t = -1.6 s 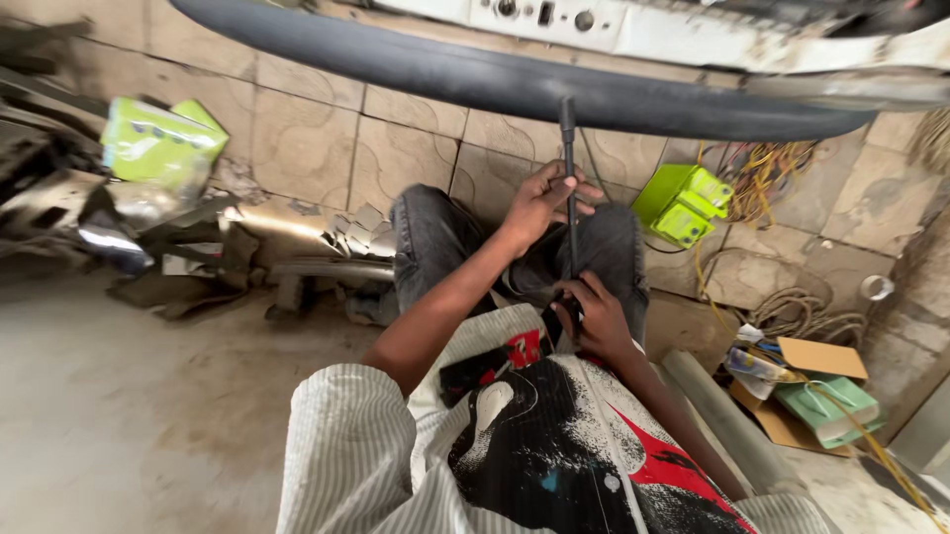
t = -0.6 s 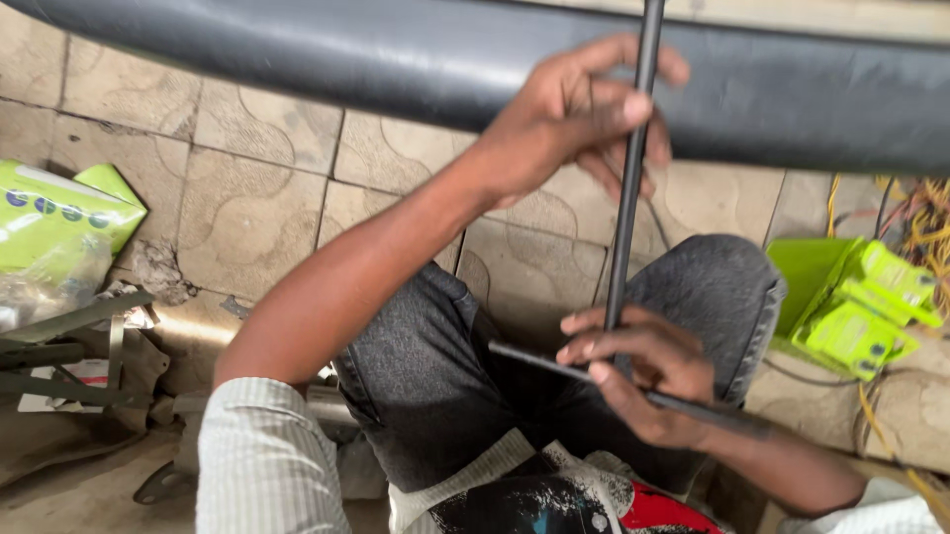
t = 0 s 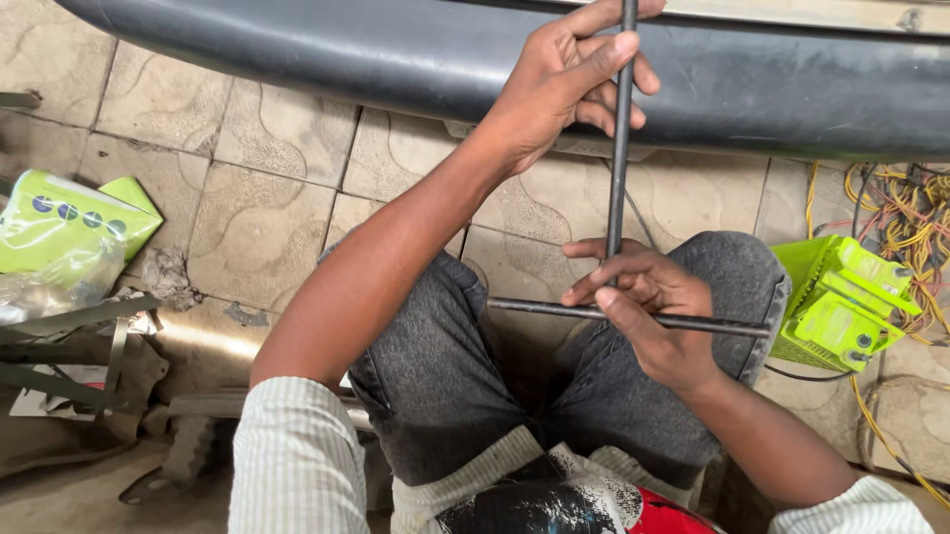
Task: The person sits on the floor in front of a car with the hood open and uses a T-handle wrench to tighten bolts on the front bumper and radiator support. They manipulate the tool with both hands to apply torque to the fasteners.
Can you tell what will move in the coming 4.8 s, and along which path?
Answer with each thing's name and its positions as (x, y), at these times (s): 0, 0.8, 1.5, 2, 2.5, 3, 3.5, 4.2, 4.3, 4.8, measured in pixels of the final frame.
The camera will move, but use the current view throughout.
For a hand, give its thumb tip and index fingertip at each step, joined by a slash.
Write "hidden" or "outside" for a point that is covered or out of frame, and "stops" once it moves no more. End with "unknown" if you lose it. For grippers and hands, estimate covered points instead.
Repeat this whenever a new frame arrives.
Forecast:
black T-handle socket wrench: (620, 148) (631, 156) (650, 109) (649, 97) (630, 121) (576, 126) (580, 116) (653, 83) (643, 98) (585, 98)
left hand: (630, 46)/(654, 3) (665, 24)/outside outside outside outside outside outside outside outside outside
right hand: (610, 295)/(601, 274) (576, 285)/(639, 207) (650, 276)/(715, 238) (667, 269)/(729, 249) (596, 265)/(596, 259) (563, 276)/(593, 261) (565, 282)/(667, 255) (613, 242)/(584, 233) (598, 282)/(748, 292) (563, 246)/(592, 210)

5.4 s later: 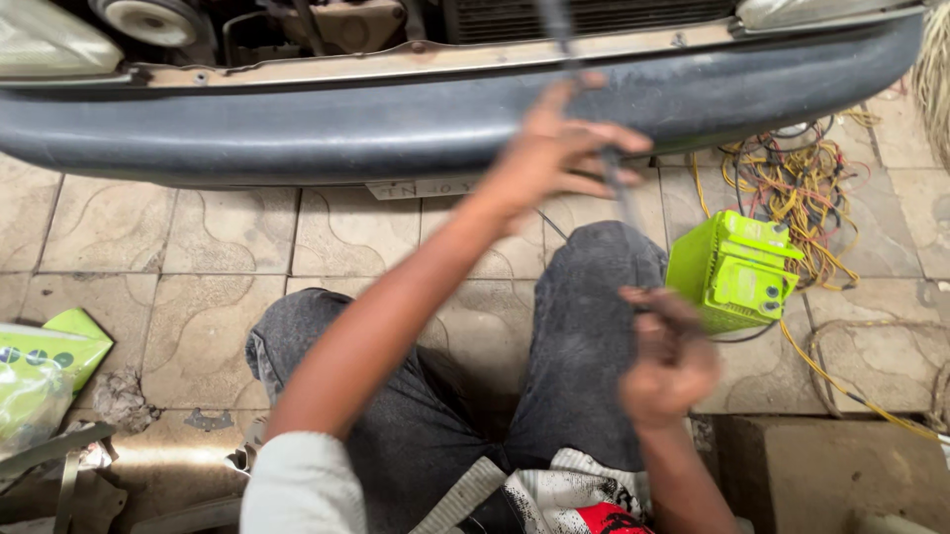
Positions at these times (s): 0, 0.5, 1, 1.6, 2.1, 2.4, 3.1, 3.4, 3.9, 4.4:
black T-handle socket wrench: (612, 166) (780, 160) (762, 145) (759, 141) (770, 148) (771, 142) (757, 149) (756, 146) stops
left hand: (598, 126)/(595, 87) (780, 114)/(774, 69) (764, 106)/(749, 66) (764, 110)/(749, 79) (776, 129)/(788, 129) (784, 147)/(788, 142) (772, 148)/(776, 126) (762, 143)/(769, 136) (756, 140)/(772, 132) (768, 147)/(781, 121)
right hand: (654, 308)/(654, 291) (794, 269)/(797, 251) (781, 257)/(783, 242) (769, 259)/(776, 242) (775, 265)/(785, 246) (798, 274)/(804, 236) (796, 269)/(892, 285) (765, 259)/(786, 248) (759, 251)/(811, 228) (786, 262)/(838, 254)

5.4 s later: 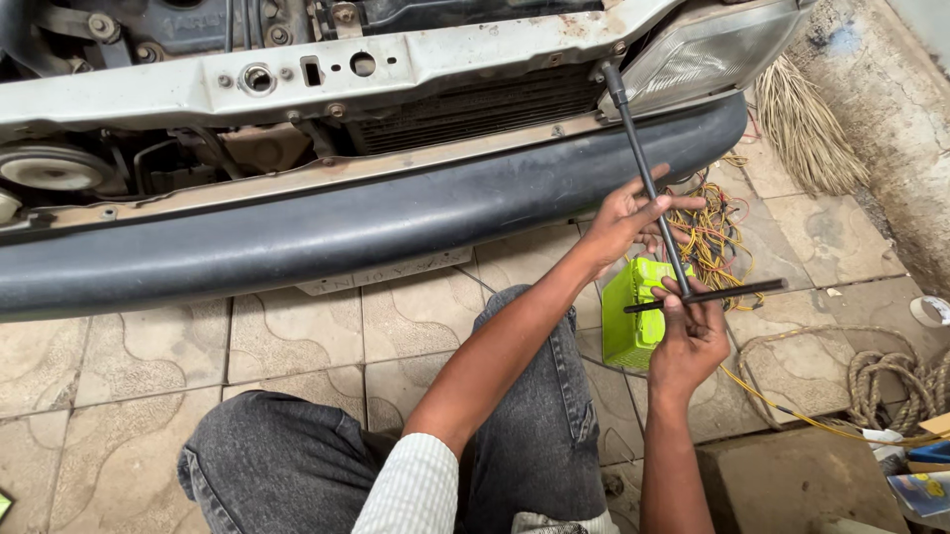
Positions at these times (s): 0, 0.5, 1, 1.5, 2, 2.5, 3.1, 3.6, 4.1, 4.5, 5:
black T-handle socket wrench: (653, 193) (651, 188) (648, 189) (645, 187) (642, 189) (646, 188) (665, 189) (658, 178) (664, 179) (671, 181) (673, 177)
left hand: (665, 197)/(667, 164) (660, 187)/(663, 158) (655, 181)/(661, 157) (652, 184)/(658, 161) (657, 189)/(657, 166) (665, 199)/(672, 189) (677, 213)/(684, 172) (672, 201)/(670, 159) (682, 207)/(681, 172) (681, 198)/(688, 163) (689, 199)/(693, 166)
right hand: (670, 296)/(686, 279) (670, 287)/(687, 269) (676, 290)/(712, 276) (675, 287)/(699, 271) (673, 291)/(705, 275) (675, 296)/(724, 304) (677, 302)/(686, 293) (685, 285)/(694, 278) (692, 278)/(703, 265) (684, 281)/(706, 270) (692, 280)/(706, 272)

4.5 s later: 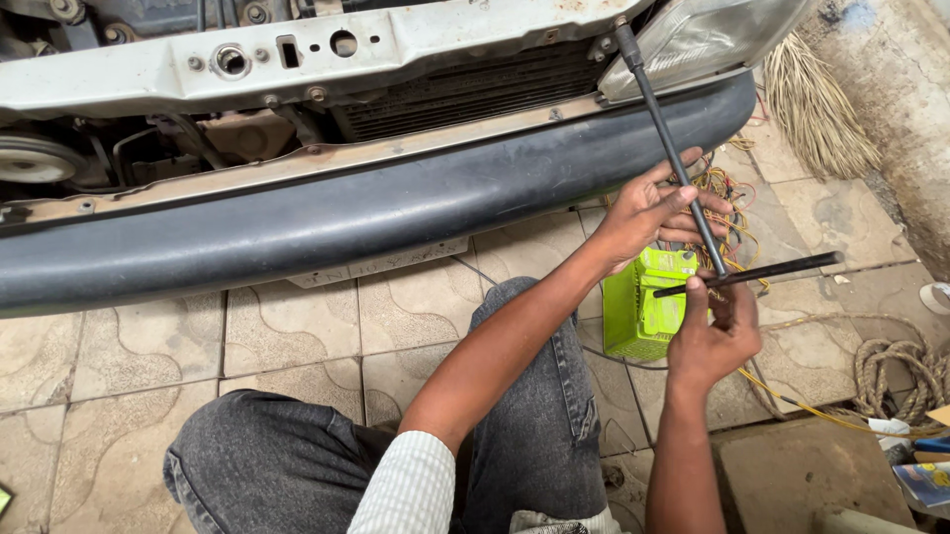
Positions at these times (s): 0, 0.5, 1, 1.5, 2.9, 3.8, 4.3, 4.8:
left hand: (690, 188)/(697, 151) (698, 189)/(702, 154) (697, 171)/(700, 148) (694, 149)/(686, 128) (671, 133)/(677, 124) (676, 144)/(688, 137) (679, 142)/(674, 113) (685, 144)/(675, 109)
right hand: (692, 274)/(716, 263) (700, 273)/(715, 264) (724, 276)/(741, 256) (734, 264)/(735, 249) (725, 276)/(733, 257) (718, 266)/(744, 243) (726, 267)/(753, 252) (729, 282)/(803, 268)

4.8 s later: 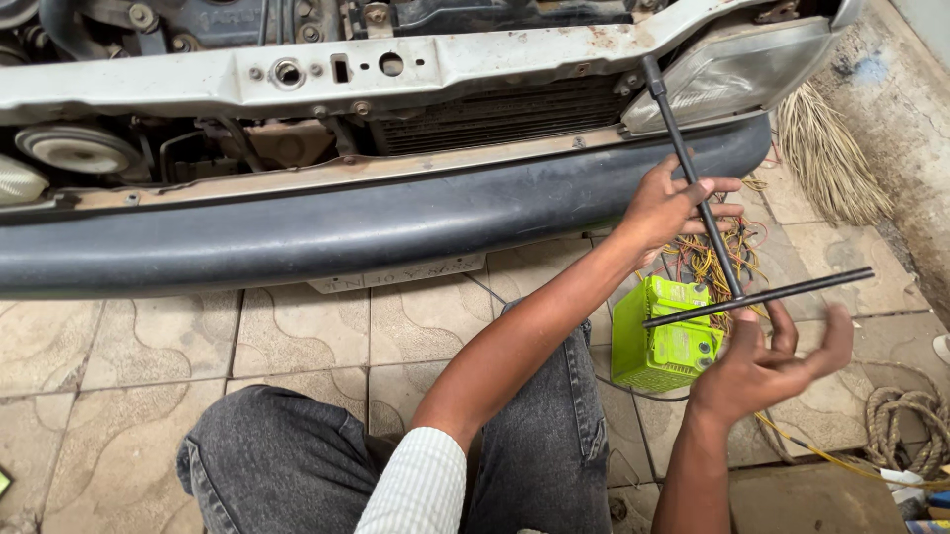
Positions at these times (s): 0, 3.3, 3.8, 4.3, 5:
black T-handle socket wrench: (698, 193) (447, 322) (410, 296) (397, 284) (418, 271)
left hand: (706, 182)/(697, 148) (461, 321)/(468, 332) (411, 278)/(429, 284) (406, 269)/(416, 267) (372, 245)/(389, 249)

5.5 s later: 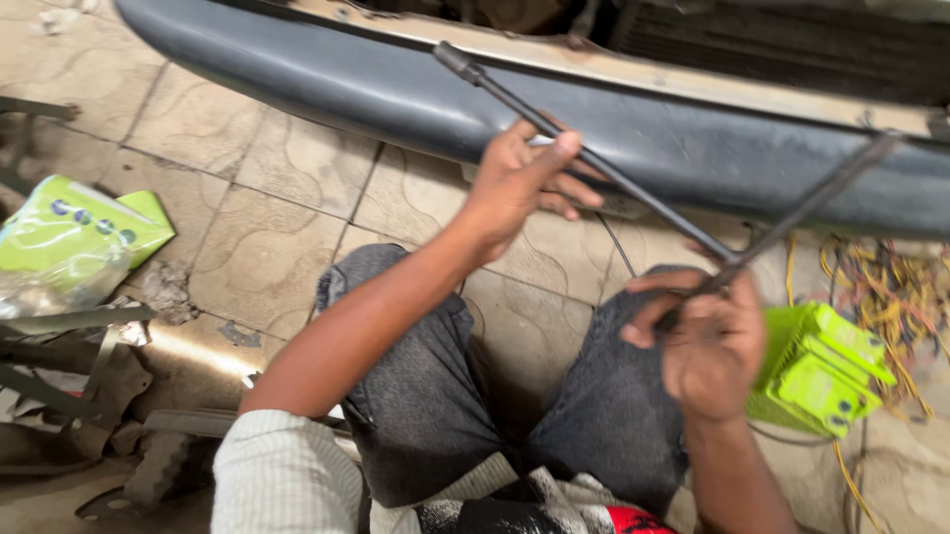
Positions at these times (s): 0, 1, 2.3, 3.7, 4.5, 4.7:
black T-handle socket wrench: (609, 172) (570, 175) (584, 113) (608, 22) (565, 19) outside
left hand: (572, 133)/(572, 136) (543, 66)/(584, 79) (568, 55)/(596, 75) (585, 21)/outside (591, 9)/outside (589, 4)/outside
right hand: (707, 301)/(700, 244) (584, 343)/(603, 321) (584, 144)/(564, 188) outside (598, 11)/outside outside

